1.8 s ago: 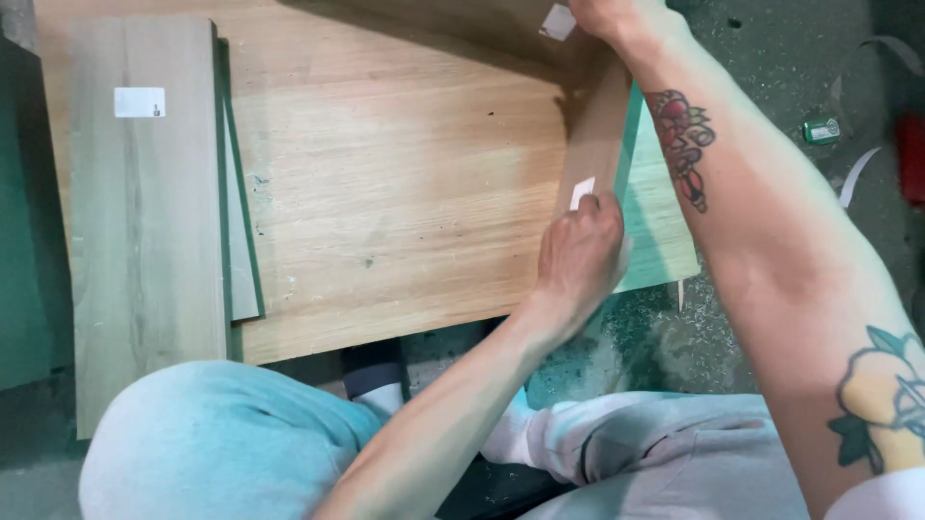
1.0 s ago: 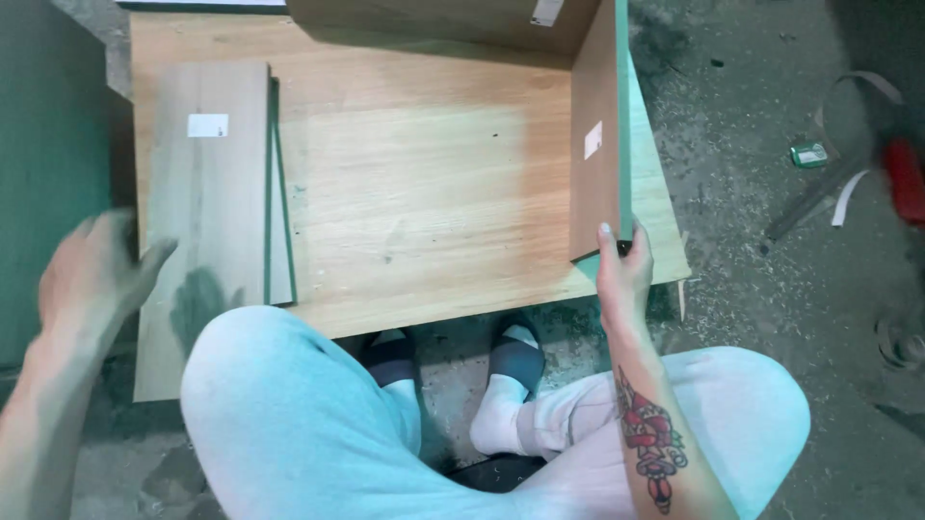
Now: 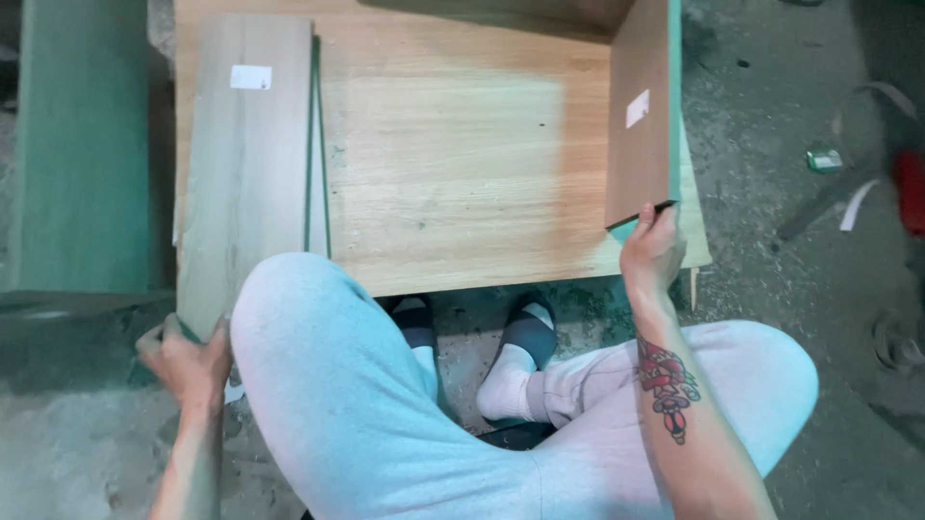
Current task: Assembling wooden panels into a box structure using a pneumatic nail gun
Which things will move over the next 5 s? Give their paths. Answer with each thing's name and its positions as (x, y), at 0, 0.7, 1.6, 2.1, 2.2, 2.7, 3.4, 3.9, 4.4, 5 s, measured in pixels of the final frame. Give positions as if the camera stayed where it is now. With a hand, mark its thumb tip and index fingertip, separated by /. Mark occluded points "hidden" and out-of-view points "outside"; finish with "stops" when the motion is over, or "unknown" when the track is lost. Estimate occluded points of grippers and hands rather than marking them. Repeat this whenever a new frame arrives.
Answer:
long grey-brown wooden panel: (249, 173) (250, 172) (236, 168) (291, 116) (336, 104) (488, 159) (434, 184) (424, 197) (432, 211) (440, 211)
left hand: (227, 321)/(181, 319) (224, 307)/(189, 321) (191, 298)/(171, 272) (289, 159)/(272, 147) (365, 173)/(344, 162) (486, 207)/(522, 142) (508, 211)/(498, 192) (495, 218)/(483, 197) (502, 228)/(494, 208) (611, 249)/(643, 201)
right hand: (647, 209)/(650, 217) (633, 214)/(645, 208) (585, 242)/(614, 233) (390, 271)/(401, 163) (383, 284)/(392, 162) (584, 275)/(599, 261) (595, 260)/(615, 251) (603, 253)/(618, 254) (617, 252)/(628, 253) (614, 251)/(631, 248)

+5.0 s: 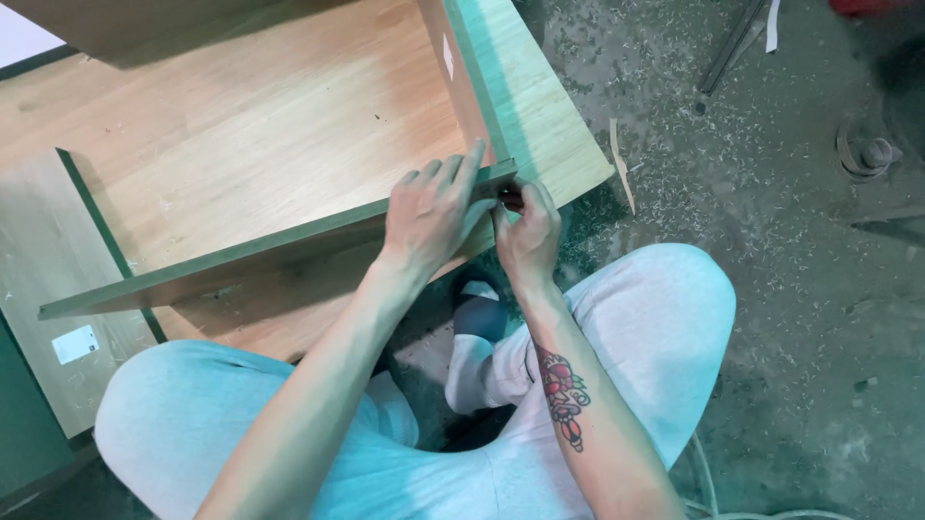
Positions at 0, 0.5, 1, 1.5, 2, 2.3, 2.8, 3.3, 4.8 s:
long grey-brown wooden panel: (282, 257) (289, 256) (284, 256) (278, 257) (283, 263) (306, 239) (341, 229) stops
left hand: (485, 200)/(480, 141) (499, 185)/(499, 139) (494, 185)/(497, 143) (493, 183)/(489, 138) (491, 180)/(495, 144) (488, 178)/(484, 153) (483, 180)/(480, 165) (482, 182)/(479, 164) (491, 190)/(478, 164)
right hand: (490, 200)/(503, 190) (490, 195)/(503, 167) (491, 192)/(489, 192) (494, 195)/(497, 202) (497, 217)/(501, 185) (478, 213)/(484, 197) (481, 218)/(485, 201) (483, 213)/(487, 199) (727, 187)/(736, 162)

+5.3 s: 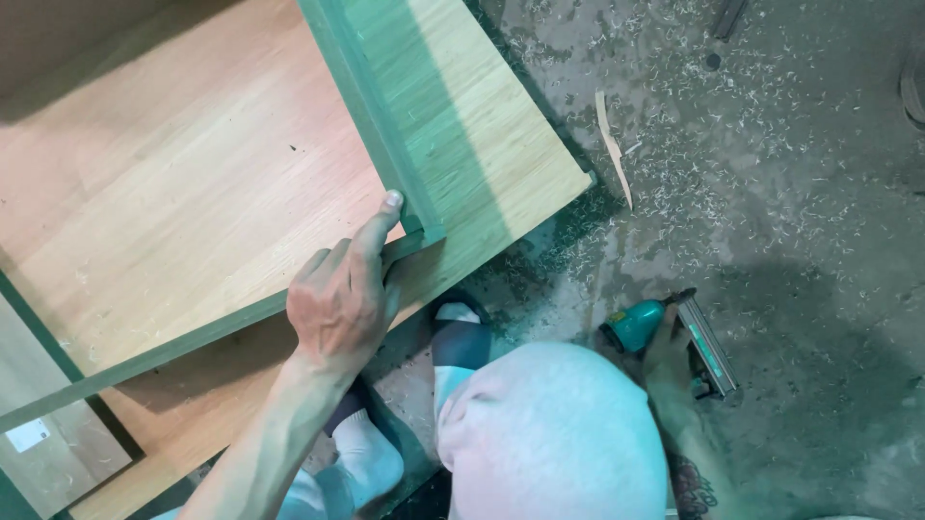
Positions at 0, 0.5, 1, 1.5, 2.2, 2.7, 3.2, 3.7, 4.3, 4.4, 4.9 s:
long grey-brown wooden panel: (202, 339) (184, 340) (171, 359) (159, 365) (173, 358) (168, 355) (174, 346) (175, 349) (232, 289) stops
teal pneumatic nail gun: (672, 339) (671, 335) (530, 318) (509, 318) (518, 312) (517, 315) (541, 301) (534, 313) (521, 320) (517, 319) (516, 329)
left hand: (392, 239)/(386, 205) (374, 234)/(384, 202) (395, 235)/(377, 201) (378, 240)/(383, 205) (380, 241)/(386, 208) (382, 238)/(383, 204) (398, 237)/(395, 213) (405, 239)/(417, 232) (422, 250)/(412, 240) (431, 256)/(420, 240) (455, 299)/(455, 238)
right hand: (628, 340)/(690, 313) (657, 344)/(689, 336) (522, 335)/(505, 302) (502, 333)/(485, 304) (508, 326)/(500, 305) (515, 328)/(488, 298) (548, 313)/(520, 282) (530, 327)/(516, 294) (522, 350)/(500, 318) (521, 346)/(495, 316) (506, 348)/(491, 315)

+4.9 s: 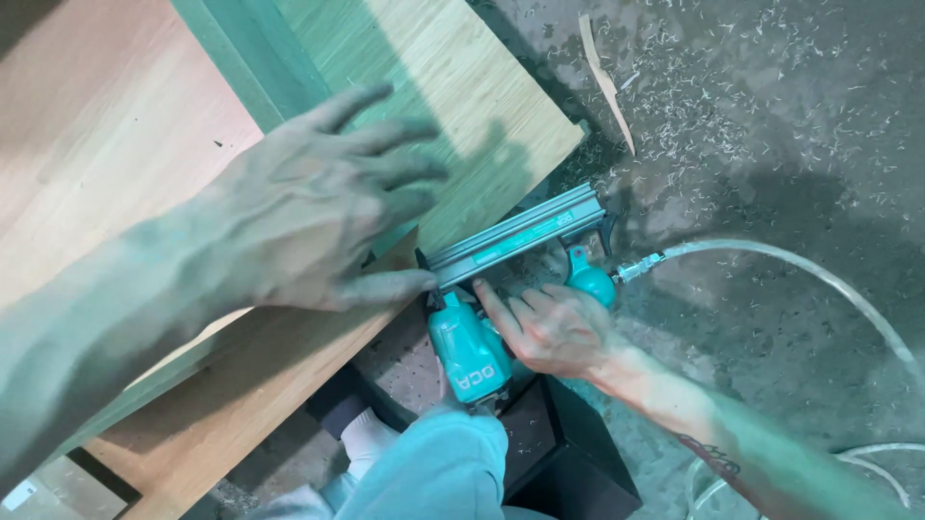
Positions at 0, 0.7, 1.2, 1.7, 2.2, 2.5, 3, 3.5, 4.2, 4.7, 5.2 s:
teal pneumatic nail gun: (509, 289) (498, 266) (495, 265) (492, 263) stops
left hand: (423, 283)/(417, 201) (302, 147)/(300, 124) (301, 146)/(295, 122) (291, 138)/(293, 113) (291, 136)/(295, 126) (288, 132)/(298, 133) (291, 136)/(304, 138) (294, 134)/(306, 129) (295, 132)/(304, 133) (295, 133)/(300, 117) (305, 126)/(304, 108)
right hand: (500, 310)/(478, 276) (489, 289)/(470, 257) (488, 283)/(470, 256) (495, 280)/(467, 253) (491, 280)/(470, 256) (491, 281)/(470, 255) (490, 273)/(475, 254) (488, 271)/(476, 255) (494, 271)/(485, 259) (488, 279)/(459, 258) (482, 276)/(463, 250)

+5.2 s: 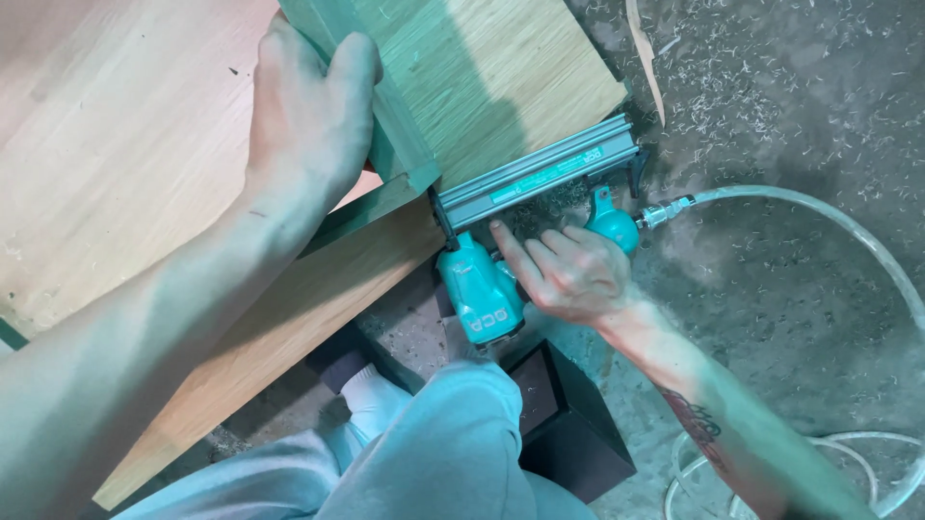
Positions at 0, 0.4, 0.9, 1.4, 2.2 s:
left hand: (355, 57)/(351, 39) (352, 56)/(348, 51) (348, 58)/(346, 58) (352, 55)/(354, 68) (350, 46)/(355, 58)

